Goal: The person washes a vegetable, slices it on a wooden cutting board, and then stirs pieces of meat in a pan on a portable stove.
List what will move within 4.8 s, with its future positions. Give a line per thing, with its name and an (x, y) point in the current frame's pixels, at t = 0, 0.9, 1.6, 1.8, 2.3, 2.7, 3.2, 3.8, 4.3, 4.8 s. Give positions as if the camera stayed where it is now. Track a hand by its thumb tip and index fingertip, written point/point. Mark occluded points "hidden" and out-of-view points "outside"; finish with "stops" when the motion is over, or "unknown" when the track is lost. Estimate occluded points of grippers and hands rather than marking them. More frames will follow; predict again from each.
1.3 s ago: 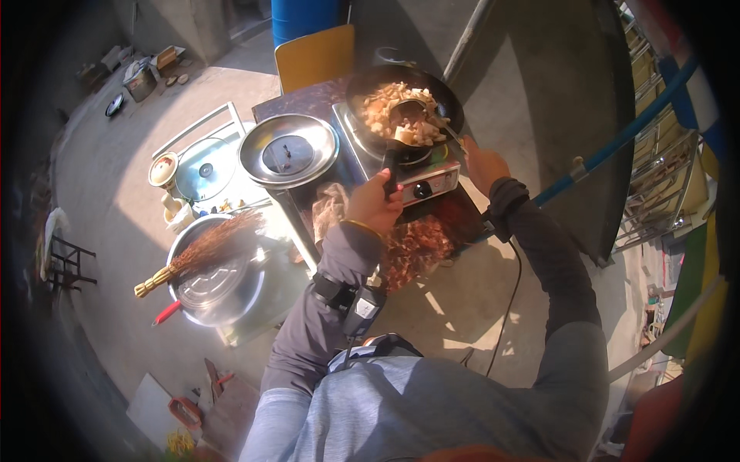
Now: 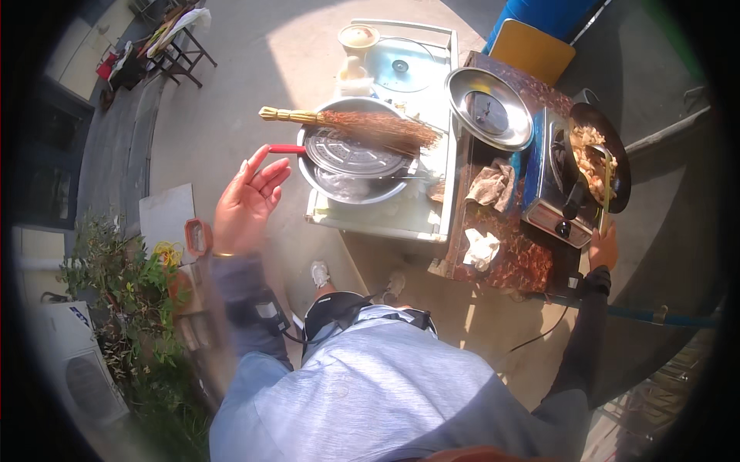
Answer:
left hand: (242, 161)/(269, 146) (133, 190)/(143, 183) (111, 176)/(117, 177) (102, 164)/(108, 164) (103, 110)/(107, 111) (99, 107)/(101, 111) (133, 53)/(137, 43) (160, 41)/(168, 31) (157, 42)/(162, 39) (151, 47)/(160, 36)
right hand: (596, 228)/(613, 218) (274, 30)/(282, 31) outside (164, 25)/(167, 26) (154, 61)/(158, 62) (134, 67)/(136, 68) (147, 64)/(151, 67) (145, 67)/(146, 69) (139, 59)/(137, 62) (143, 57)/(143, 60)

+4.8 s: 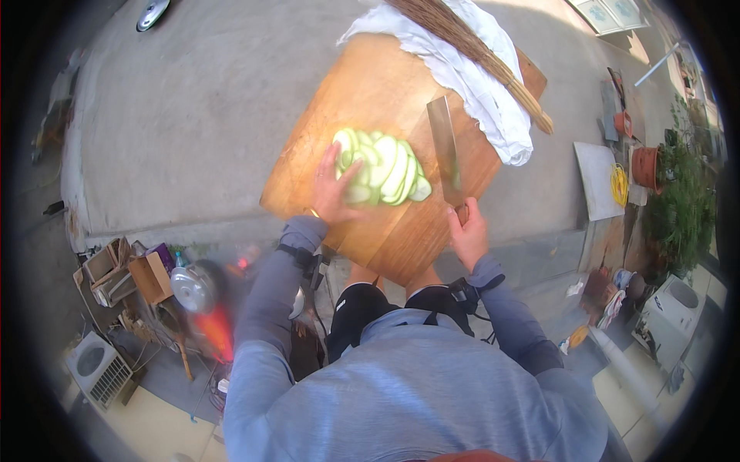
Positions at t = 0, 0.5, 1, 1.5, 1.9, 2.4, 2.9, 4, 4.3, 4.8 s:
cleaver with wooden handle: (447, 163) (444, 147) (442, 158) (447, 158) (451, 158) (448, 159) (448, 159) (457, 135) stops
pile of green zucchini slices: (380, 167) (391, 161) (383, 161) (387, 159) (385, 160) (381, 159) (379, 156) (384, 161) (385, 160) (394, 161)
left hand: (368, 208)/(356, 152) (389, 174)/(374, 148) (358, 235)/(346, 212) (404, 213)/(404, 210) (405, 207)/(406, 202) (398, 208)/(398, 197) (357, 214)/(349, 193) (363, 180)/(344, 129) (347, 190)/(356, 139) (378, 192)/(367, 137)
right hand: (451, 207)/(461, 204) (458, 187)/(464, 185) (463, 198)/(463, 190) (463, 195)/(464, 187) (466, 193)/(468, 188) (464, 192)/(466, 187) (464, 192)/(465, 185) (441, 189)/(448, 168) (367, 203)/(362, 188) (381, 184)/(390, 161)

